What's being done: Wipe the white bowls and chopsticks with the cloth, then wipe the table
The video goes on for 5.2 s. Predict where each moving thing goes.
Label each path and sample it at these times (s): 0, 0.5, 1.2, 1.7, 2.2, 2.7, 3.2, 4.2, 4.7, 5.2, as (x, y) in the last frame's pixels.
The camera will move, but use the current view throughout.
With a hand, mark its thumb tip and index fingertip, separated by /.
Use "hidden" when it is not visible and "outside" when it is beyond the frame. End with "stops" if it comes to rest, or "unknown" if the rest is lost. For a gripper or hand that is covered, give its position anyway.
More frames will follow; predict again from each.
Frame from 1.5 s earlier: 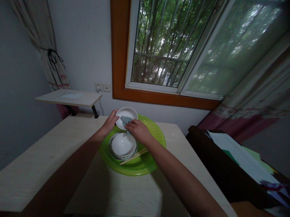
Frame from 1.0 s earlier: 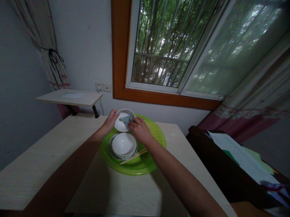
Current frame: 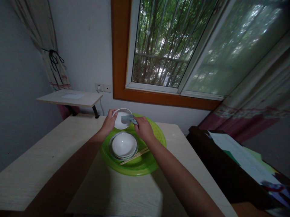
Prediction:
white bowl with red and black figures: (122, 119) (123, 119) (126, 123) (128, 123) (130, 122) (130, 121) (130, 121) (130, 122) stops
small grey-blue cloth: (129, 119) (144, 118) (139, 123) (137, 126) (138, 125) (140, 121) (139, 121) (137, 122) stops
left hand: (117, 112)/(117, 111) (118, 113)/(117, 112) (122, 116)/(123, 114) (123, 120)/(125, 115) (126, 122)/(126, 113) (121, 126)/(127, 115) (121, 123)/(126, 114) unknown
right hand: (136, 124)/(133, 119) (148, 117)/(147, 116) (136, 121)/(135, 123) (134, 126)/(134, 125) (137, 123)/(135, 122) (138, 125)/(135, 118) stops

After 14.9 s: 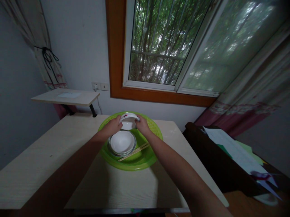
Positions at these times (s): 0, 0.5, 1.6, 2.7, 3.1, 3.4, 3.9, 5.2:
small grey-blue cloth: hidden hidden hidden hidden hidden (128, 114) hidden (133, 119)
left hand: (121, 123)/(121, 119) (119, 124)/(122, 120) (119, 122)/(123, 116) (121, 123)/(123, 113) (119, 123)/(124, 114) (118, 124)/(123, 115) (116, 122)/(122, 113) (116, 121)/(121, 112)
right hand: (136, 121)/(132, 116) (135, 124)/(131, 116) (135, 124)/(131, 119) (136, 122)/(131, 117) (135, 123)/(130, 117) (133, 124)/(129, 114) (134, 123)/(130, 112) (134, 118)/(131, 110)

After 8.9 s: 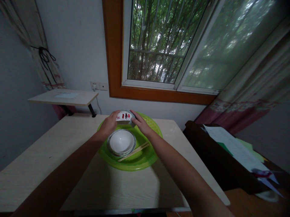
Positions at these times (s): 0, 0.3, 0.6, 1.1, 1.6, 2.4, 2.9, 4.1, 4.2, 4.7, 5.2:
right hand: (132, 118)/(130, 110) (132, 119)/(130, 110) (132, 118)/(130, 110) (132, 118)/(130, 111) (132, 118)/(130, 110) (132, 118)/(130, 110) (132, 119)/(130, 110) (129, 120)/(129, 111) (126, 124)/(128, 111) (134, 120)/(131, 117) (134, 123)/(130, 116)

